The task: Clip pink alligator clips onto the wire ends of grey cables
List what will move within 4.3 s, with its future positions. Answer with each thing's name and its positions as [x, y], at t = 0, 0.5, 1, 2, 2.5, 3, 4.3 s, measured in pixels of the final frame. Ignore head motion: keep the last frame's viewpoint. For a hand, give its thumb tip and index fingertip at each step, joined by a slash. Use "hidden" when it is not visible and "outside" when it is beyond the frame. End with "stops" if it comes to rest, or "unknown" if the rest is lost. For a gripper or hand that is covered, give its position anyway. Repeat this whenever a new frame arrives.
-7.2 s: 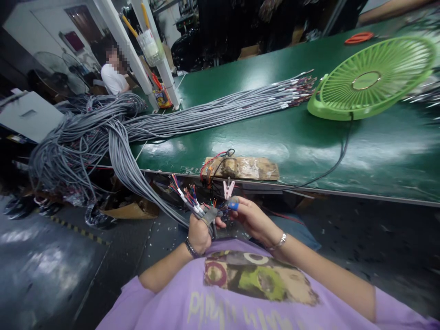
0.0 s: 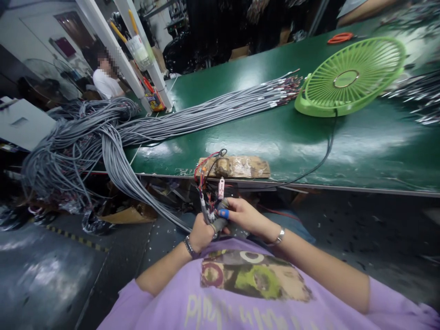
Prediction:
left hand: [229, 219]/[226, 228] [216, 208]/[217, 216] [220, 211]/[220, 224] [227, 206]/[223, 211] [227, 207]/[223, 213] [225, 209]/[221, 214] [225, 205]/[222, 213]
right hand: [214, 210]/[221, 212] [216, 207]/[222, 210] [213, 205]/[219, 209] [225, 181]/[217, 192] [222, 177]/[215, 189] stops

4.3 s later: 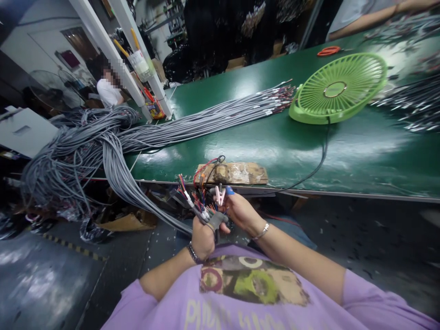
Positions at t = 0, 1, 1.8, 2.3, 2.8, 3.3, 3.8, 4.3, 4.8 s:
left hand: [224, 211]/[221, 219] [221, 215]/[222, 225] [217, 216]/[218, 226] [223, 210]/[221, 217] [225, 209]/[224, 218] [222, 213]/[220, 221] [219, 211]/[222, 223] [227, 218]/[226, 231] [219, 213]/[222, 226]
right hand: [223, 185]/[214, 194] [227, 214]/[224, 215] [217, 216]/[221, 219] [221, 193]/[221, 202] [223, 185]/[211, 196] [225, 183]/[215, 193] [221, 206]/[223, 212] [217, 215]/[223, 217] [219, 209]/[225, 213]

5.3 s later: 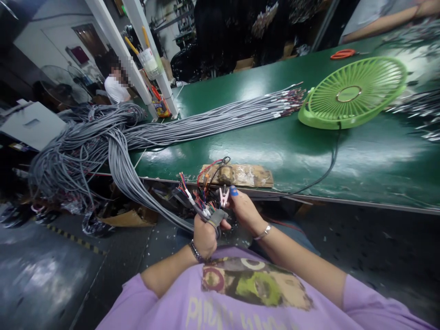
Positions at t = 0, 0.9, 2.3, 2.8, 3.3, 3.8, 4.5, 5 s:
bundle of grey cables: [148, 201] [146, 203] [149, 210] [135, 201] [139, 207] [148, 207] [145, 203] [148, 206]
single grey cable: hidden hidden [220, 240] [221, 251] [220, 238] [222, 225] hidden hidden
left hand: [224, 208]/[226, 217] [218, 212]/[222, 217] [233, 249]/[231, 240] [181, 227]/[186, 231] [166, 244]/[176, 240] [226, 233]/[228, 237] [235, 234]/[226, 239] [230, 227]/[228, 236]
right hand: [228, 185]/[224, 200] [238, 194]/[230, 202] [222, 241]/[224, 237] [242, 224]/[243, 221] [244, 221]/[248, 219] [224, 229]/[228, 225] [221, 227]/[227, 225] [224, 223]/[230, 226]

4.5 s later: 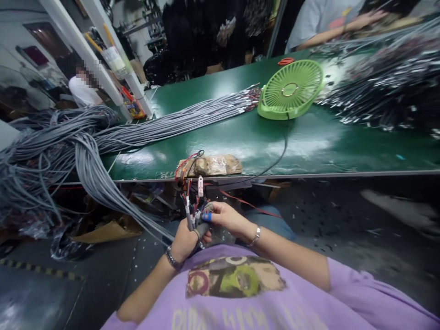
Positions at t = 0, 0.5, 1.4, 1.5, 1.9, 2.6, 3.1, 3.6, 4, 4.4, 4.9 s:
left hand: [214, 222]/[207, 230] [209, 217]/[209, 227] [202, 216]/[205, 230] [201, 215]/[204, 228] [201, 215]/[201, 228] [201, 216]/[203, 229] [206, 221]/[203, 232] [199, 216]/[202, 230] [196, 216]/[195, 225] [196, 211]/[194, 219] [204, 199]/[203, 210]
right hand: [199, 217]/[206, 216] [202, 214]/[209, 217] [199, 216]/[205, 219] [200, 217]/[207, 218] [202, 218]/[208, 218] [199, 218]/[206, 220] [199, 219]/[200, 211] [199, 218]/[204, 210] [200, 216]/[202, 209] [205, 191]/[204, 200] [201, 178]/[204, 192]

